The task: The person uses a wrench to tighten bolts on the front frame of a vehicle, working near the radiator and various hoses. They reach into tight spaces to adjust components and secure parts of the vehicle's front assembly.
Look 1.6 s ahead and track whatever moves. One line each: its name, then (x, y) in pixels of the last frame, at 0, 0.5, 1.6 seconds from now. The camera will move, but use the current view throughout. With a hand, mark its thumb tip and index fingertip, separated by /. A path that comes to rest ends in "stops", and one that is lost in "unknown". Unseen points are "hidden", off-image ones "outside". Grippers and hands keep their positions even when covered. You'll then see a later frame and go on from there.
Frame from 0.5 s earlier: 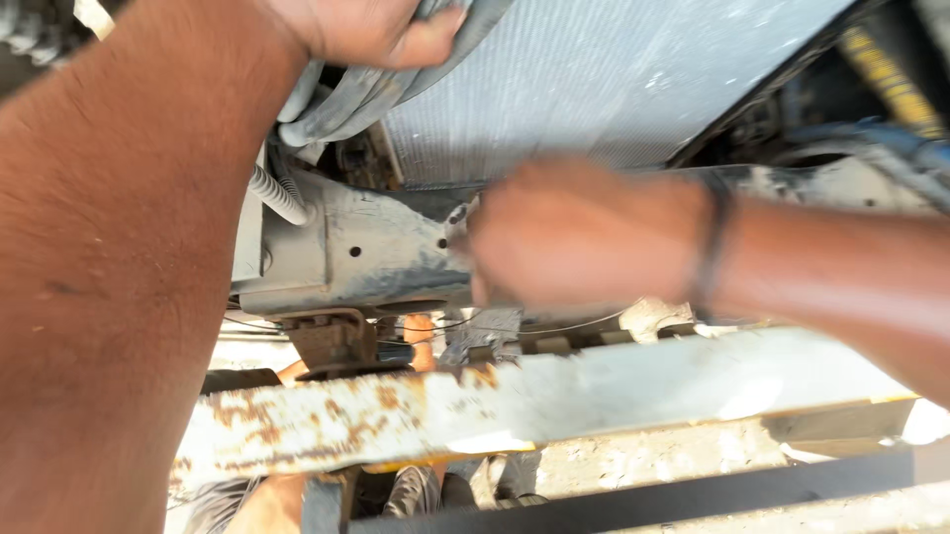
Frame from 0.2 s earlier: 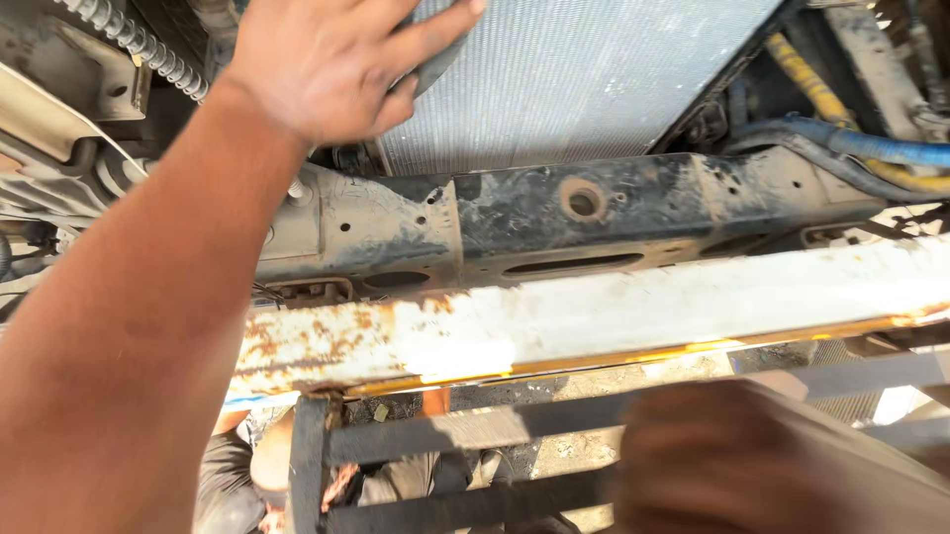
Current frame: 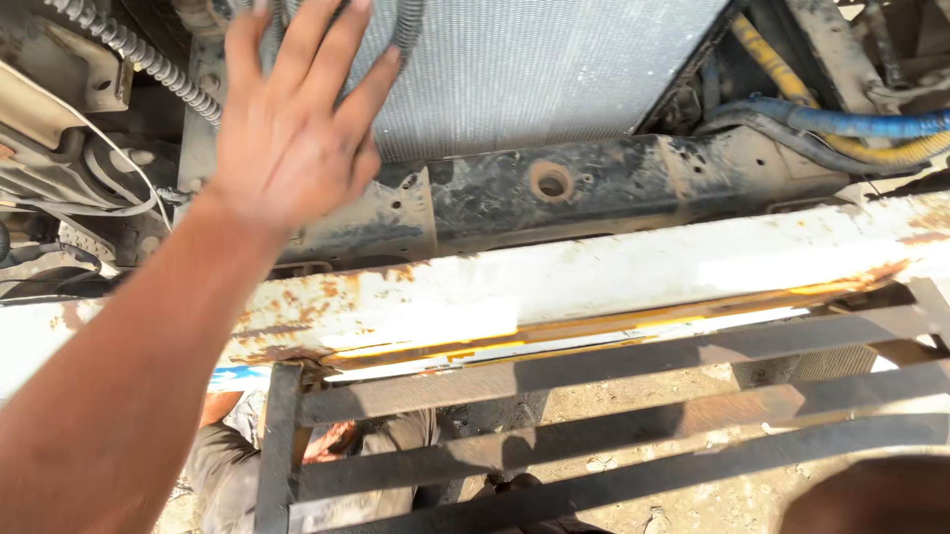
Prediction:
bundle of grey corrugated hoses: (334, 37) outside outside
left hand: (363, 138)/(387, 64) (455, 81)/(467, 29) (502, 300)/(480, 243)
right hand: outside outside (675, 363)/(679, 356)

